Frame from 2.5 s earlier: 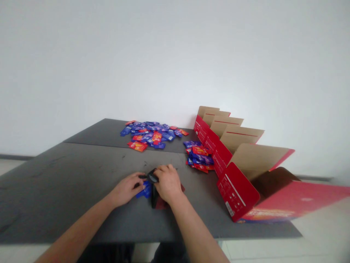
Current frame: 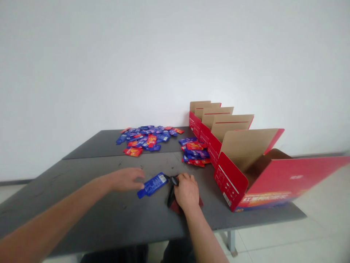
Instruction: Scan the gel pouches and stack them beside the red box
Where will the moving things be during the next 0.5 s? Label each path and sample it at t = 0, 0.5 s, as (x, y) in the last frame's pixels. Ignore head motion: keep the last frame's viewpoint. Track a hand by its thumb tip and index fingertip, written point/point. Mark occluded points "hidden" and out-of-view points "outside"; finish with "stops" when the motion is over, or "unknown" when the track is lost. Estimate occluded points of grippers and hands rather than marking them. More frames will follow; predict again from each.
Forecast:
left hand: (143, 187)/(146, 183) (152, 194)/(157, 180)

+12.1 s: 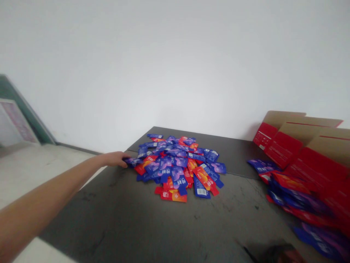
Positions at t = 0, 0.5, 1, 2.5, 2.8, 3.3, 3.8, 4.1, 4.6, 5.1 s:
black and maroon handheld device: hidden hidden outside (277, 245) outside outside outside (268, 254) (265, 252) (261, 249)
blue and purple gel pouch: (132, 161) (134, 160) (136, 170) (229, 251) (220, 261) (225, 254) (230, 248) (230, 250) (228, 250) (227, 250)
left hand: (126, 167)/(133, 161) (126, 164)/(129, 164) (131, 177)/(131, 179) outside/(224, 245) outside/(225, 251) (214, 262)/(218, 250) (212, 260)/(220, 245) outside/(222, 239) outside/(220, 239) outside/(218, 237)

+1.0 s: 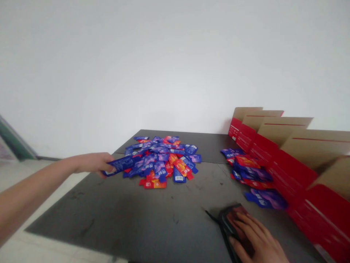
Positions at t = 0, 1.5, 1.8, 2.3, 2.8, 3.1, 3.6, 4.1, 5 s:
black and maroon handheld device: (236, 228) (224, 201) (202, 225) (191, 225) (191, 228) (222, 211) (221, 211) stops
blue and purple gel pouch: (119, 165) (195, 215) (188, 222) (193, 218) (197, 213) stops
left hand: (115, 170)/(116, 173) (189, 229)/(193, 212) (189, 231)/(192, 216) (184, 225)/(189, 218) (183, 224)/(190, 213) (188, 227)/(191, 209) (188, 226)/(190, 209) (188, 226)/(189, 208) (188, 223)/(190, 208)
right hand: (234, 237)/(232, 219) (224, 193)/(221, 181) (196, 215)/(192, 206) (193, 216)/(188, 205) (191, 218)/(187, 211) (219, 202)/(213, 197) (217, 202)/(212, 195) (214, 199)/(209, 192) (215, 205)/(211, 199)

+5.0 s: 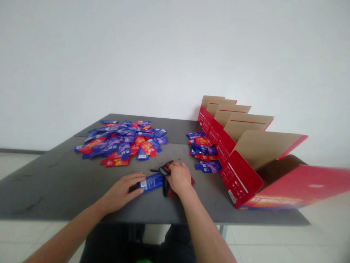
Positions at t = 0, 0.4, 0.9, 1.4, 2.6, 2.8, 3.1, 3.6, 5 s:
black and maroon handheld device: (171, 179) (163, 184) (156, 185) (157, 186) (185, 181) (185, 182) (185, 182) (155, 179) (150, 190)
blue and purple gel pouch: (151, 182) (150, 184) (146, 185) (146, 186) (155, 174) (153, 177) (150, 179) (144, 182) (137, 189)
left hand: (142, 189)/(147, 179) (145, 187)/(148, 179) (144, 188)/(149, 179) (144, 189)/(148, 181) (145, 177)/(151, 178) (144, 182)/(145, 183) (137, 182)/(139, 181) (130, 190)/(137, 179) (134, 197)/(141, 182)
right hand: (168, 174)/(166, 170) (159, 179)/(158, 174) (157, 177)/(155, 173) (155, 176)/(153, 172) (185, 175)/(184, 170) (186, 176)/(184, 170) (186, 177)/(185, 169) (150, 174)/(150, 169) (149, 181)/(151, 176)

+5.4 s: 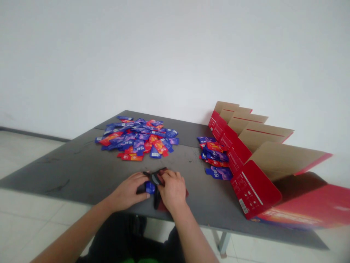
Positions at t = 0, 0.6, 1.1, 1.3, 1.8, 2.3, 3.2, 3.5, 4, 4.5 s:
black and maroon handheld device: (162, 189) (173, 180) (176, 180) (159, 183) (163, 183) (169, 179) (172, 182) (156, 189) (153, 190) (158, 184)
blue and purple gel pouch: (151, 187) (157, 183) (158, 183) (149, 185) (151, 185) (154, 184) (156, 183) (148, 187) (148, 186) (147, 184)
right hand: (162, 179)/(162, 176) (172, 176)/(170, 171) (174, 173)/(173, 170) (159, 176)/(159, 171) (161, 176)/(161, 170) (167, 172)/(166, 168) (169, 176)/(168, 173) (155, 180)/(156, 175) (152, 181)/(153, 175) (156, 177)/(156, 171)

